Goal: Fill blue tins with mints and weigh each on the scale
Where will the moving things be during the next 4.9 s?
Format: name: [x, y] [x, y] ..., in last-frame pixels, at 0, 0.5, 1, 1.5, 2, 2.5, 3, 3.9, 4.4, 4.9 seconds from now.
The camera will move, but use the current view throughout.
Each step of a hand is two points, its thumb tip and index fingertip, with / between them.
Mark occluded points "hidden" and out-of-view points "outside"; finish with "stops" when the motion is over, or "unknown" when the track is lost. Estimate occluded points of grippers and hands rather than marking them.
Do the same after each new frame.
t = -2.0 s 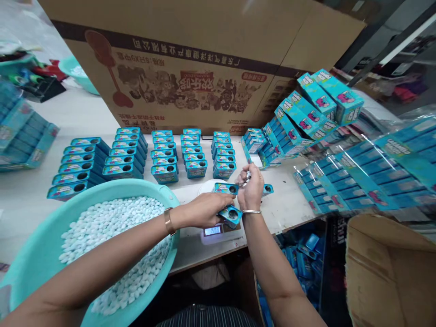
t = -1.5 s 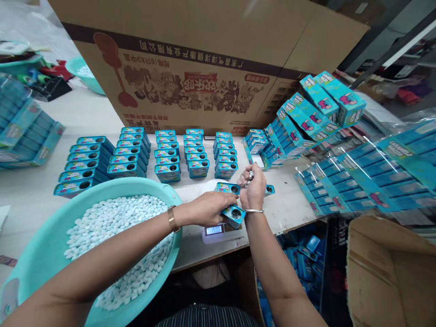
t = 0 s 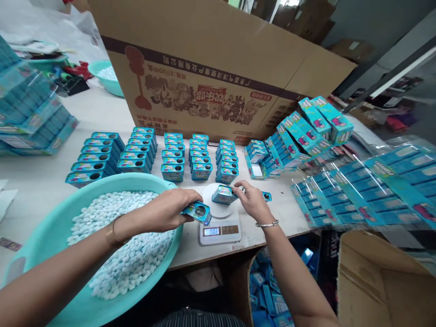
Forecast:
blue mint tin: [223, 194] [224, 195] [224, 195] [224, 195] [228, 195] [231, 195] [258, 208] [276, 210] stops
blue mint tin: [197, 213] [196, 211] [196, 212] [196, 211] [196, 211] [206, 201] [221, 192] [229, 195] [229, 195] [235, 192]
handful of white mints: hidden hidden hidden hidden hidden hidden hidden [284, 223] [264, 196] [250, 186]
left hand: [192, 216]/[199, 211] [192, 215]/[198, 210] [193, 216]/[199, 210] [192, 216]/[198, 211] [192, 216]/[198, 210] [201, 204]/[206, 199] [215, 197]/[216, 190] [215, 200]/[214, 173] [225, 204]/[226, 178] [238, 200]/[239, 188]
right hand: [234, 188]/[232, 189] [234, 188]/[231, 188] [236, 188]/[235, 193] [233, 189]/[233, 192] [258, 183]/[256, 188] [236, 201]/[231, 186] [262, 210]/[256, 203] [289, 206]/[290, 211] [273, 180]/[272, 189] [266, 171]/[257, 178]

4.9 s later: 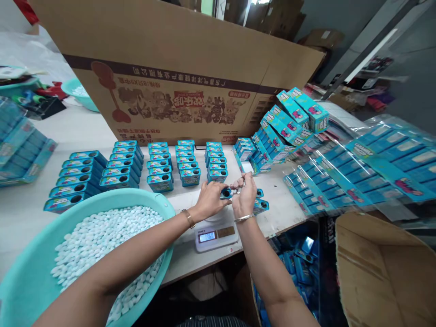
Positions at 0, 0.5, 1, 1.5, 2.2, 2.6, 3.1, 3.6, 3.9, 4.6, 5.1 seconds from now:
blue mint tin: [225, 193] [225, 192] [218, 199] [218, 199] [224, 195] [224, 194] [218, 198] stops
handful of white mints: [238, 186] [234, 186] hidden hidden [233, 186] [234, 186] [239, 185] [255, 182] [243, 185] hidden hidden
left hand: [230, 201]/[229, 189] [228, 199]/[230, 189] [207, 199]/[203, 178] [204, 201]/[202, 183] [220, 194]/[223, 197] [222, 190]/[226, 191] [212, 190]/[215, 185] [212, 192]/[213, 187] [221, 198]/[222, 182] [199, 197]/[197, 176] [73, 244]/[58, 230]
right hand: [251, 169]/[244, 177] [247, 167]/[239, 176] [273, 178]/[273, 184] [271, 181]/[268, 186] [247, 168]/[240, 175] [248, 169]/[240, 176] [250, 168]/[243, 176] [259, 171]/[256, 175] [244, 175]/[247, 173] [231, 180]/[230, 177] [101, 291]/[112, 266]

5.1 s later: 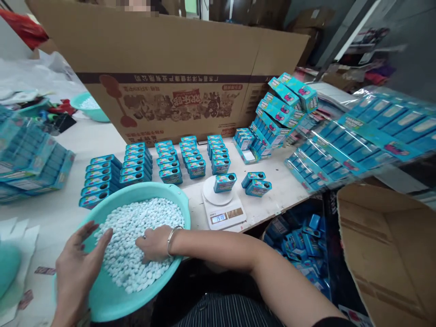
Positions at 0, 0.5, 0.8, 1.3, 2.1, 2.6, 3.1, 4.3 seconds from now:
blue mint tin: [225, 183] [225, 183] [225, 183] [228, 178] [225, 181] [229, 182] [272, 194] [266, 184]
handful of white mints: hidden [154, 224] [172, 212] [244, 164] [285, 184] [296, 210] [302, 215] [286, 210]
left hand: [111, 225]/[96, 219] [112, 224]/[100, 216] [129, 217]/[120, 205] [230, 184]/[229, 169] [224, 180]/[218, 161] [228, 186]/[228, 177] [266, 199]/[270, 192] [224, 170]/[224, 157]
right hand: [136, 265]/[141, 248] [153, 209]/[144, 216] [169, 196]/[166, 198] [247, 152]/[245, 156] [285, 172]/[292, 175] [297, 200]/[302, 202] [302, 205]/[307, 206] [286, 200]/[289, 202]

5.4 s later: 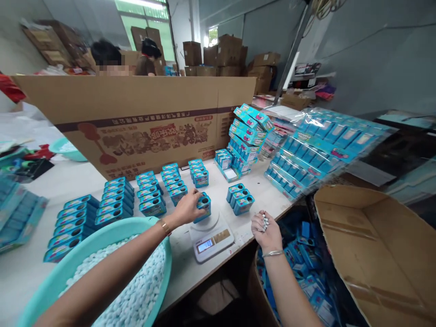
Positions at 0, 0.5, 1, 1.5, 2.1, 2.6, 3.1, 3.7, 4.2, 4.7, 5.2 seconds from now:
blue mint tin: [202, 203] [198, 205] [162, 224] [172, 220] [136, 227] [118, 260] stops
blue mint tin: [202, 213] [202, 214] [200, 204] [200, 204] [200, 204] [200, 204] [184, 209] [105, 293] [104, 306] [102, 298] [98, 287]
handful of white mints: [264, 222] [249, 212] [231, 192] [226, 185] [226, 200] [243, 212] [243, 215] [133, 281] [129, 289] [134, 281] [135, 278]
left hand: [204, 207]/[203, 201] [202, 213]/[201, 204] [170, 228]/[169, 222] [178, 226]/[180, 219] [143, 231]/[144, 222] [160, 236]/[155, 211] [186, 216]/[183, 203] [79, 313]/[106, 293] [77, 321]/[105, 298] [78, 321]/[101, 299] [77, 320]/[103, 291]
right hand: [261, 212]/[265, 214] [246, 202]/[250, 204] [228, 182]/[231, 185] [224, 174]/[224, 178] [223, 188]/[226, 191] [238, 201]/[241, 203] [237, 206]/[240, 207] [134, 260]/[131, 260] [129, 267]/[127, 267] [134, 262]/[131, 262] [135, 262]/[133, 262]

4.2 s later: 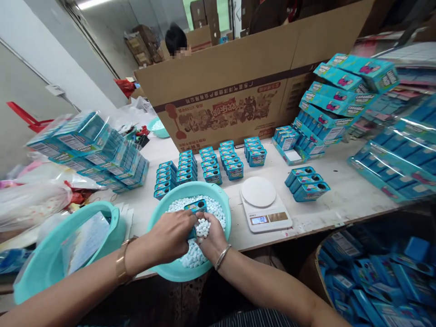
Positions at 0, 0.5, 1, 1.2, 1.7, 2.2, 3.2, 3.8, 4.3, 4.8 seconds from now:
blue mint tin: [191, 231] [189, 226] [187, 218] [188, 213] [247, 176] [262, 181] [262, 181] [195, 207] [186, 220] [239, 181]
handful of white mints: [202, 228] [205, 224] [205, 223] [208, 222] [301, 204] [332, 209] [309, 190] [231, 208] [207, 224] [287, 205]
left hand: [178, 232]/[190, 227] [179, 233]/[188, 226] [179, 232]/[189, 222] [184, 224]/[191, 211] [248, 178]/[245, 166] [266, 186]/[246, 145] [265, 187]/[259, 174] [194, 215]/[199, 206] [181, 229]/[186, 225] [239, 184]/[236, 174]
right hand: [201, 213]/[201, 213] [204, 212]/[203, 211] [204, 212]/[203, 211] [208, 210]/[207, 209] [298, 193]/[302, 190] [332, 200]/[335, 195] [310, 179]/[313, 178] [231, 197]/[229, 195] [207, 211]/[206, 210] [288, 195]/[289, 192]

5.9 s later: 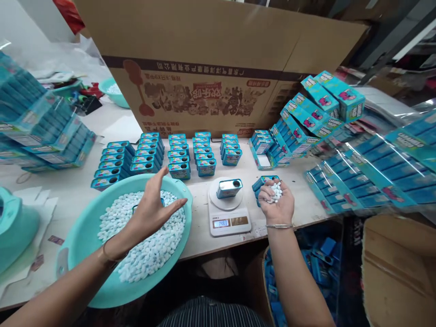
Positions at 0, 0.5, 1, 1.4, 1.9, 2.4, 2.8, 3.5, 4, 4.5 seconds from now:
blue mint tin: [142, 208] [142, 208] [142, 208] [142, 208] [142, 208] [142, 208] [142, 208] [142, 208] [145, 214] [230, 187]
blue mint tin: [229, 188] [229, 188] [233, 183] [237, 187] [229, 188] [229, 188] [246, 173] [270, 201] stops
handful of white mints: [275, 193] [261, 173] [248, 172] [260, 174] [288, 182] [286, 185] [303, 197] [317, 211] [280, 204] [285, 208]
left hand: [185, 197]/[169, 166] [230, 193]/[225, 164] [239, 189]/[240, 178] [241, 193]/[237, 176] [221, 185]/[217, 167] [227, 190]/[224, 169] [246, 177]/[248, 171] [242, 155]/[240, 146] [155, 212]/[156, 202] [231, 191]/[232, 183]
right hand: [276, 182]/[279, 183] [263, 162]/[263, 164] [256, 158]/[253, 163] [259, 161]/[261, 165] [288, 169]/[293, 174] [285, 174]/[290, 178] [303, 185]/[308, 190] [315, 203]/[321, 203] [281, 194]/[285, 195] [287, 196]/[290, 197]

